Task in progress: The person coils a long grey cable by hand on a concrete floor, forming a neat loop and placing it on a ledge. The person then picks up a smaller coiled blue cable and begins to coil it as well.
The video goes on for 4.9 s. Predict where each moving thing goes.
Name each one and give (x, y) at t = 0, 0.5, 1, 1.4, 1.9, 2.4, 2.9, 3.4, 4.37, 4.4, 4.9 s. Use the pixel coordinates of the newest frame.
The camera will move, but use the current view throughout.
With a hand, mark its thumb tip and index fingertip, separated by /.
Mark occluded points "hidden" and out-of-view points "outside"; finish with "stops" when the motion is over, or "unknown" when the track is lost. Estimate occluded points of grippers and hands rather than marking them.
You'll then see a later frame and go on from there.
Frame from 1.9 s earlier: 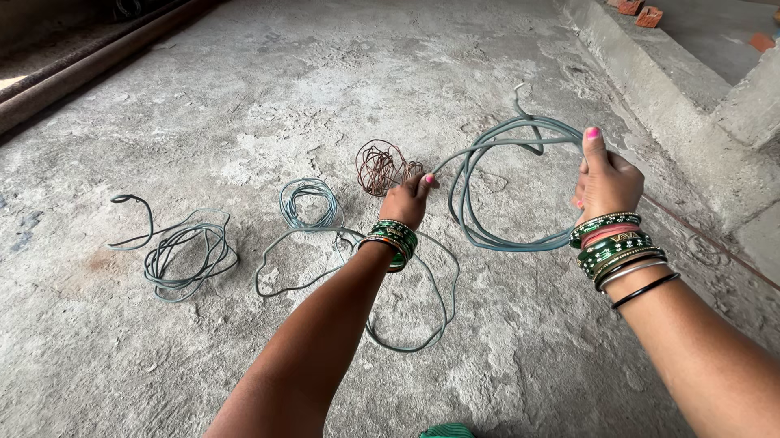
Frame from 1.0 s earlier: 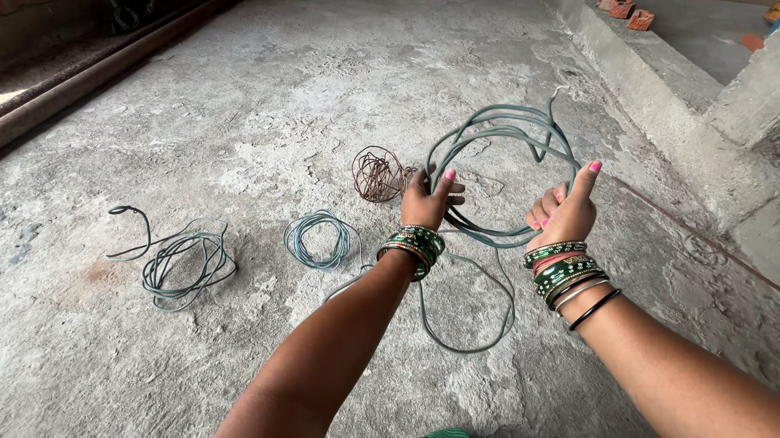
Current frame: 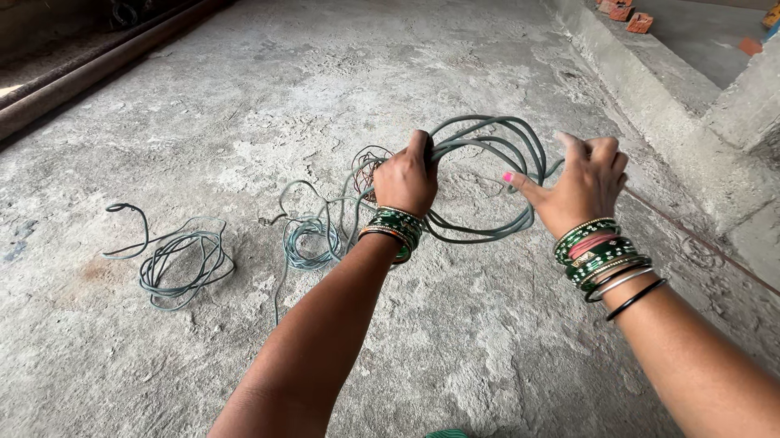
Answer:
long thick grey cable: (478, 179) (504, 241) (521, 245) (527, 246) (546, 216) (548, 182) (531, 174) (508, 173) (519, 236) (518, 234) (521, 211)
left hand: (436, 150)/(422, 148) (502, 203)/(490, 200) (478, 235)/(463, 185) (406, 215)/(400, 220) (411, 199)/(406, 206) (441, 203)/(434, 182) (487, 196)/(464, 186) (453, 171)/(442, 184) (436, 263)/(448, 197) (420, 262)/(440, 206) (315, 243)/(330, 212)
right hand: (510, 184)/(566, 136) (510, 217)/(520, 200) (519, 204)/(540, 179) (510, 214)/(543, 172) (564, 161)/(591, 166) (622, 130)/(622, 147) (628, 140)/(605, 164) (573, 159)/(569, 176) (525, 201)/(533, 189) (528, 197)/(536, 186) (557, 181)/(561, 178)

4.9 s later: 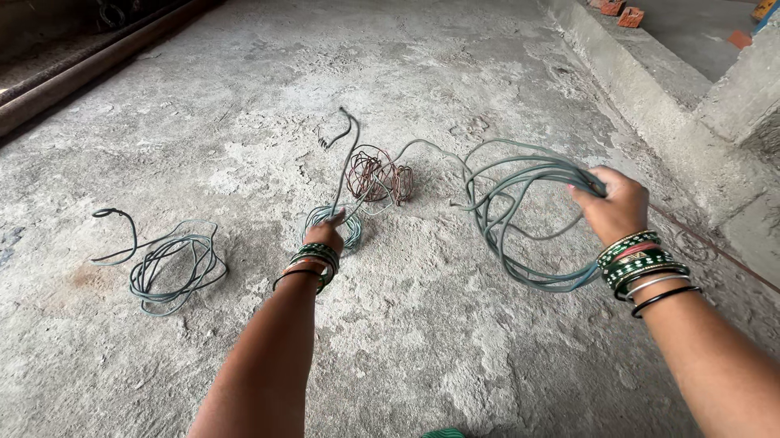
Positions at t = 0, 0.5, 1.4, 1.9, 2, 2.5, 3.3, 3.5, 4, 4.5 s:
long thick grey cable: (534, 219) (619, 179) (558, 248) (562, 275) (568, 277) (562, 270) (559, 251) (568, 198) (625, 178) (558, 240)
left hand: (328, 235)/(346, 207) (309, 252)/(314, 230) (422, 194)/(437, 174) (380, 159)/(379, 148) (372, 158)/(370, 147) (454, 214)/(456, 190) (437, 231)/(442, 220) (386, 189)/(397, 158) (346, 181)/(320, 172) (399, 197)/(393, 190)
right hand: (571, 190)/(575, 188) (686, 166)/(690, 173) (586, 226)/(587, 213) (579, 258)/(575, 238) (582, 256)/(582, 241) (575, 250)/(570, 241) (587, 221)/(589, 218) (619, 180)/(624, 179) (674, 174)/(685, 173) (572, 214)/(576, 199)

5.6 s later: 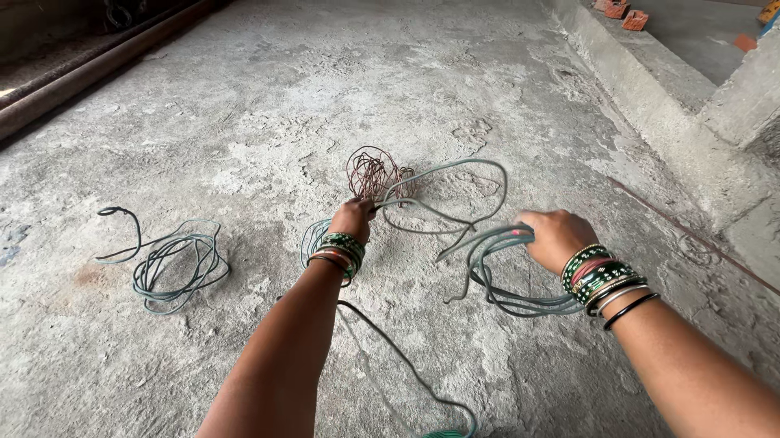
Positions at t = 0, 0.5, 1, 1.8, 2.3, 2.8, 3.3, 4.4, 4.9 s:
long thick grey cable: (518, 262) (535, 272) (501, 267) (481, 269) (497, 221) (501, 193) (435, 188) (363, 133) (404, 140)
small light blue cable coil: (323, 246) (323, 246) (323, 246) (323, 246) (323, 246) (323, 246) (323, 246) (453, 296) (478, 336)
left hand: (372, 208)/(375, 208) (287, 229)/(292, 231) (350, 217)/(358, 217) (441, 200)/(450, 196) (448, 229)/(458, 229) (449, 216)/(473, 200) (442, 208)/(432, 212) (333, 157)/(334, 171) (383, 150)/(385, 161)
right hand: (528, 237)/(519, 230) (560, 240)/(563, 227) (512, 234)/(503, 227) (470, 238)/(482, 260) (494, 218)/(497, 219) (493, 217)/(492, 217) (485, 210)/(484, 200) (596, 209)/(600, 207) (487, 212)/(520, 159)

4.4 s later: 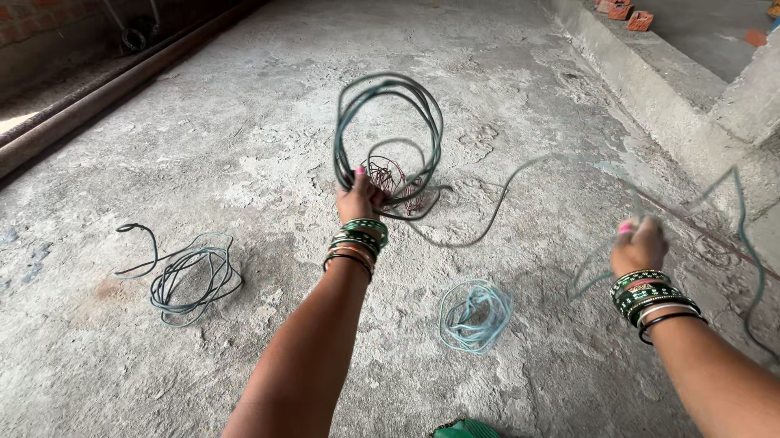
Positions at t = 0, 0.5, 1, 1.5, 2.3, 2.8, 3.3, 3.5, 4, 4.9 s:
long thick grey cable: (390, 146) (430, 154) (476, 159) (503, 199) (457, 216) (443, 186) (401, 183) (388, 171) (426, 143) (446, 158)
small light blue cable coil: (475, 316) (500, 364) stops
left hand: (360, 169)/(360, 183) (409, 162)/(411, 174) (465, 150)/(468, 169) (493, 161)/(482, 177) (501, 199)/(473, 187) (451, 147)/(428, 152) (372, 129)/(368, 149) (350, 128)/(353, 148) (395, 109)/(389, 117) (420, 98)/(417, 117)
right hand: (630, 229)/(634, 228) (513, 228)/(550, 176) (500, 225)/(502, 182) (531, 239)/(531, 200) (507, 229)/(523, 197) (518, 213)/(523, 227) (561, 193)/(579, 189) (564, 208)/(581, 205) (554, 262)/(568, 276) (554, 220)/(557, 225)

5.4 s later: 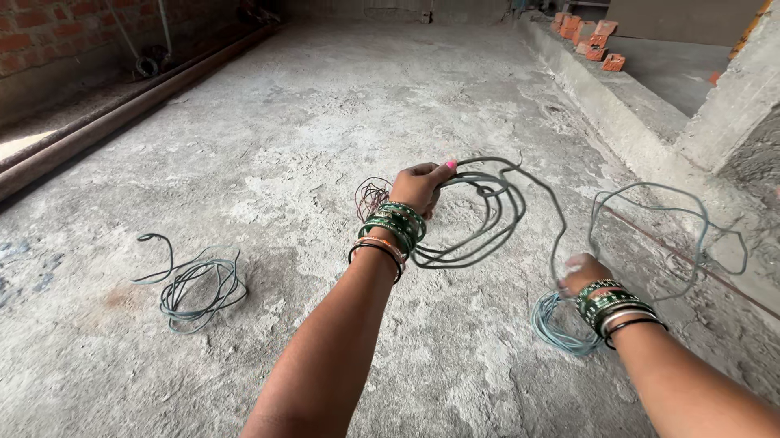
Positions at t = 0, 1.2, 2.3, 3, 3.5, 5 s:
long thick grey cable: (469, 213) (482, 206) (486, 277) (439, 245) (446, 187) (542, 208)
left hand: (456, 161)/(455, 181) (466, 167)/(471, 179) (488, 239)/(471, 246) (422, 194)/(419, 204) (406, 155)/(396, 167) (491, 204)/(500, 143)
right hand: (561, 273)/(570, 263) (521, 221)/(513, 194) (489, 252)/(497, 243) (483, 258)/(503, 219) (494, 232)/(487, 247) (553, 224)/(552, 242)

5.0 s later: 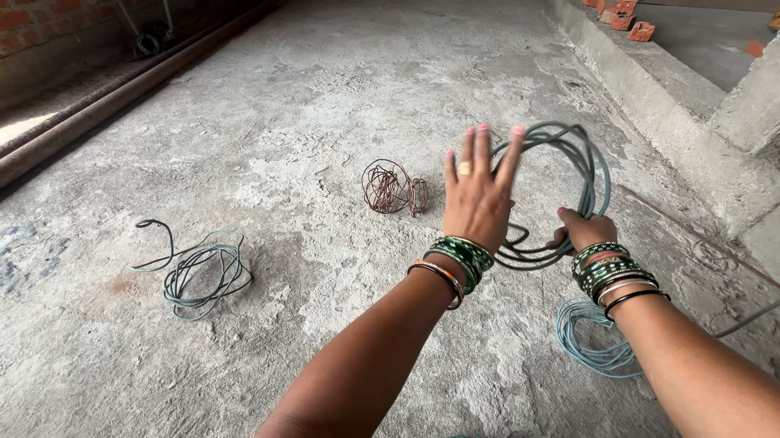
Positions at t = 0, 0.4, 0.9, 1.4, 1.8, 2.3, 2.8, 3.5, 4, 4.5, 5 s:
long thick grey cable: (546, 195) (472, 239) (460, 287) (437, 258) (418, 237) (400, 243) (405, 240) (443, 236) (452, 284) (462, 253) (453, 266)
small light blue cable coil: (597, 337) (597, 337) (597, 337) (597, 337) (597, 337) (597, 337) (597, 337) (597, 337) (597, 337) (601, 321) (629, 331)
left hand: (498, 195)/(508, 132) (513, 216)/(535, 180) (473, 240)/(466, 231) (432, 182)/(425, 180) (385, 162)/(386, 159) (370, 165)/(368, 154) (366, 171)/(363, 166) (410, 192)/(401, 182) (467, 228)/(464, 213) (449, 183)/(444, 176) (443, 189)/(433, 189)
right hand: (558, 211)/(557, 229) (503, 231)/(514, 264) (476, 259)/(496, 263) (519, 224)/(520, 208) (504, 213)/(499, 228) (467, 240)/(464, 198) (457, 221)/(446, 215) (467, 213)/(476, 221) (468, 247)/(474, 245) (581, 213)/(588, 207) (571, 215)/(578, 227)

